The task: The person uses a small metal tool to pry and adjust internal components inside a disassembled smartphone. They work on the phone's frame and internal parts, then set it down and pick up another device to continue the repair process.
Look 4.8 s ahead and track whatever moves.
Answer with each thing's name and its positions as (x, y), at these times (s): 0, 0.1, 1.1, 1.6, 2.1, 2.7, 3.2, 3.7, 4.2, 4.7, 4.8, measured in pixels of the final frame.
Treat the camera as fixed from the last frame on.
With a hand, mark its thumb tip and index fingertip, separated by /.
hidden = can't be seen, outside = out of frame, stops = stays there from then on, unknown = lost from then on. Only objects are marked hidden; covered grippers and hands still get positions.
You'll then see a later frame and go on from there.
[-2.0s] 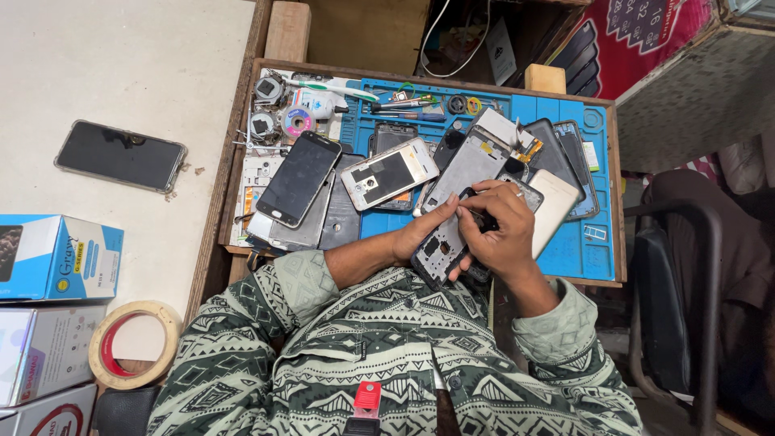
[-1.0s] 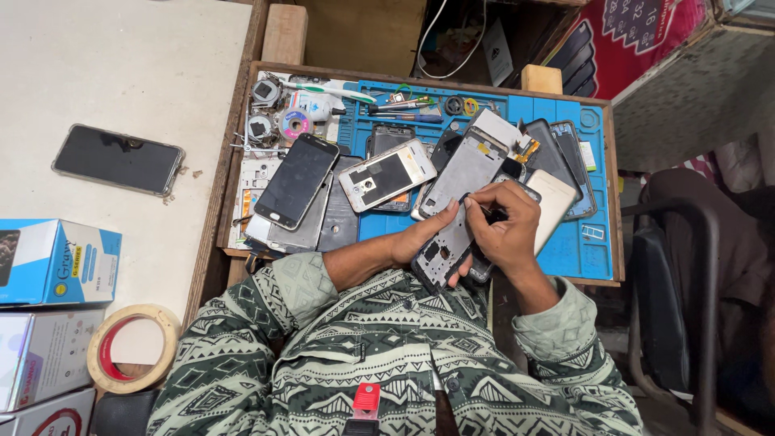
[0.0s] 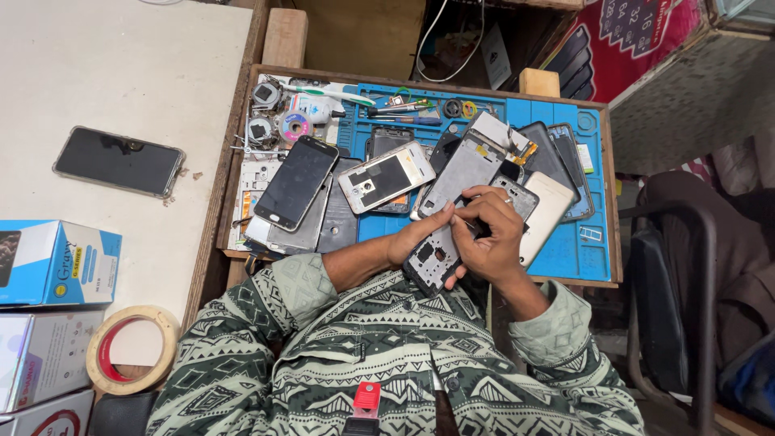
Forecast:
left hand: (448, 201)/(470, 255) (447, 198)/(471, 253) (442, 196)/(468, 250) (443, 196)/(468, 250) (444, 197)/(469, 250) (444, 196)/(469, 250) (443, 193)/(466, 249) stops

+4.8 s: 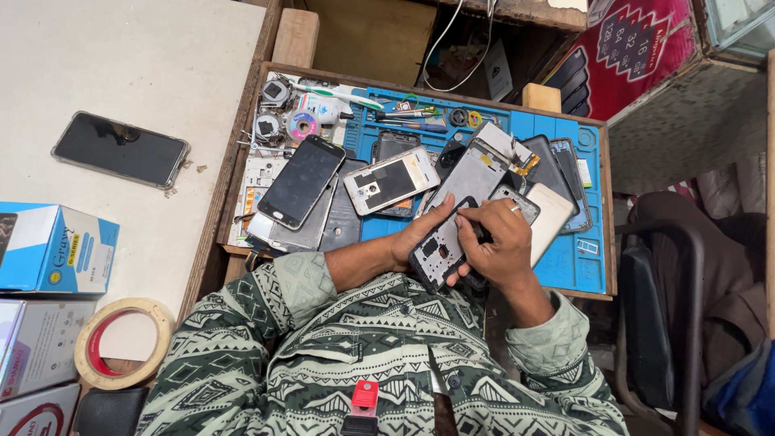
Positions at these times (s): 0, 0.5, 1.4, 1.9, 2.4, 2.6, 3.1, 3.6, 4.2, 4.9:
right hand: (459, 221)/(464, 214) (461, 221)/(465, 214) (460, 222)/(464, 213) (461, 222)/(464, 213) (476, 214)/(479, 207) stops

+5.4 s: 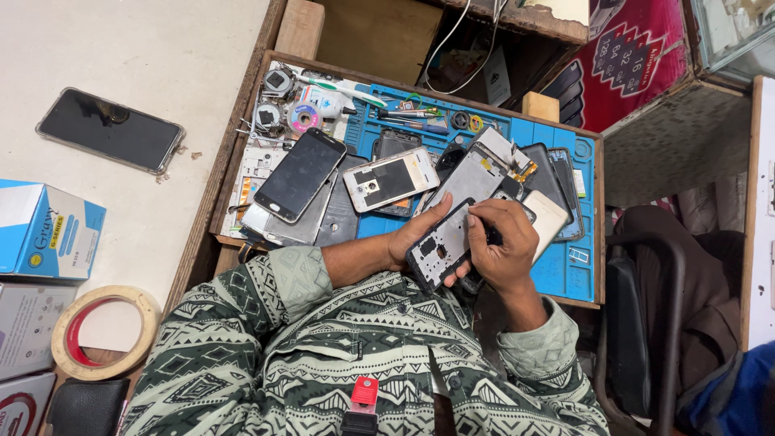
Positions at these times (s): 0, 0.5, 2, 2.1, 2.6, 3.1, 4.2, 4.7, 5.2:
left hand: (445, 191)/(475, 243) (446, 191)/(477, 244) (441, 202)/(469, 249) (442, 202)/(467, 250) (442, 205)/(458, 258) (448, 209)/(465, 265) (450, 205)/(463, 257) (448, 205)/(469, 259) (447, 205)/(464, 266)
right hand: (472, 216)/(475, 210) (472, 216)/(475, 210) (461, 226)/(466, 222) (459, 228)/(464, 222) (455, 232)/(460, 228) (456, 235)/(461, 231) (454, 227)/(458, 226) (459, 226)/(462, 223) (454, 235)/(461, 232)

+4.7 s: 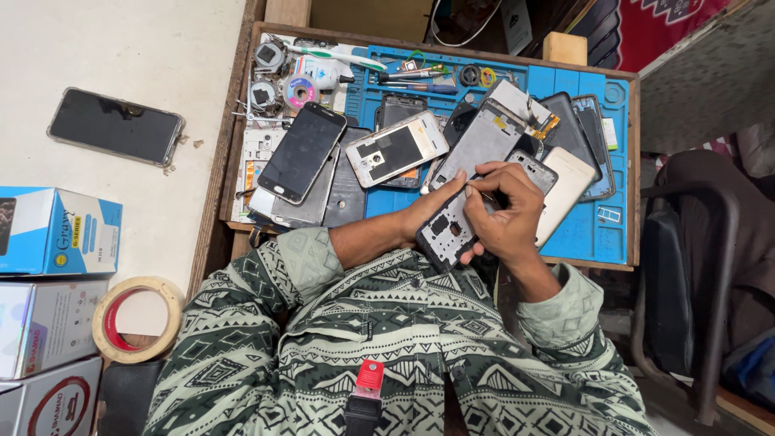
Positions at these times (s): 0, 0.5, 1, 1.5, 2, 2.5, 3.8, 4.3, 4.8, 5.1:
right hand: (472, 190)/(475, 187) (466, 200)/(473, 197) (469, 196)/(475, 194) (470, 193)/(474, 190) (474, 186)/(479, 186) (477, 188)/(483, 184) (485, 181)/(487, 175) (484, 182)/(487, 176) (489, 180)/(491, 174) (493, 177)/(495, 171)

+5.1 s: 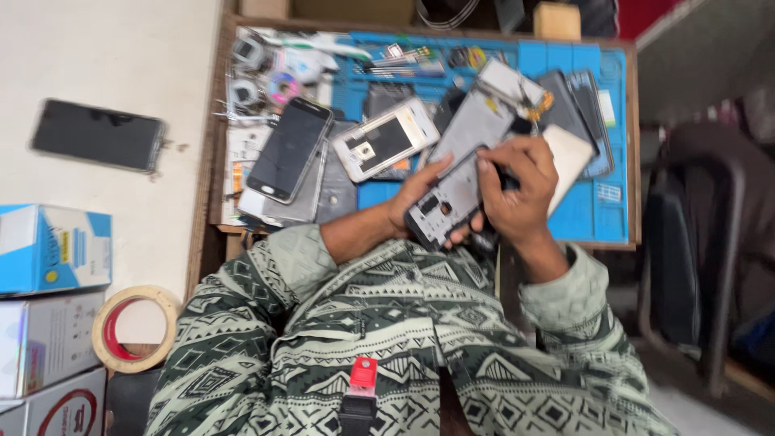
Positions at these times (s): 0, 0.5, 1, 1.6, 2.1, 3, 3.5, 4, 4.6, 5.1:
disassembled phone frame with black rim and silver plate: (454, 199) (451, 200) (451, 202) (451, 202) (451, 205) (453, 208) (459, 209) (453, 204) (447, 206) (458, 237)
left hand: (446, 153)/(486, 196) (443, 160)/(478, 201) (443, 164)/(462, 209) (444, 163)/(464, 213) (445, 168)/(462, 213) (454, 163)/(471, 211) (453, 165)/(481, 211) (444, 164)/(484, 202) (442, 166)/(487, 204) (466, 201)/(488, 246)
right hand: (483, 160)/(485, 154) (472, 177)/(478, 170) (458, 189)/(463, 184) (455, 191)/(461, 189) (455, 193)/(462, 190) (461, 187)/(468, 185) (466, 182)/(472, 180) (475, 173)/(479, 168) (488, 165)/(494, 150) (500, 154)/(501, 145)

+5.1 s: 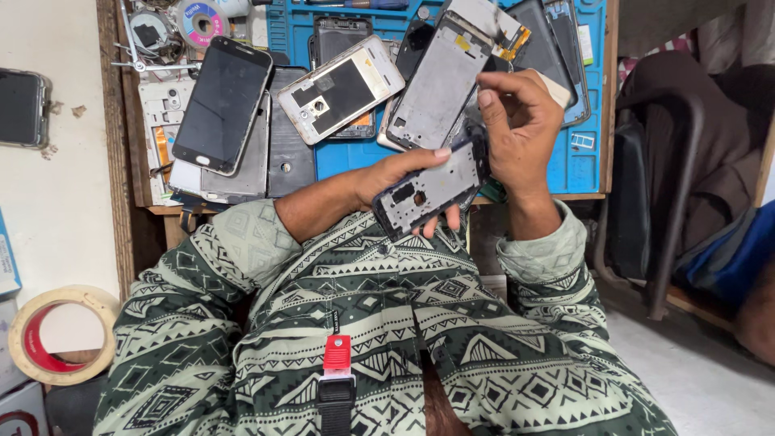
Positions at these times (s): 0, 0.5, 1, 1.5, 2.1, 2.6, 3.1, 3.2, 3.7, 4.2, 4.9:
disassembled phone frame with black rim and silver plate: (432, 189) (439, 197) (441, 197) (440, 196) (443, 195) (440, 191) (459, 189) (459, 191) (461, 190) (465, 191) (451, 213)
left hand: (442, 148)/(465, 198) (454, 162)/(469, 208) (453, 159)/(468, 207) (456, 163)/(467, 209) (458, 162)/(471, 207) (452, 152)/(473, 195) (471, 159)/(483, 204) (470, 160)/(481, 204) (474, 161)/(483, 204) (480, 173)/(488, 209) (458, 168)/(477, 200)
right hand: (482, 90)/(483, 79) (462, 87)/(455, 81) unknown

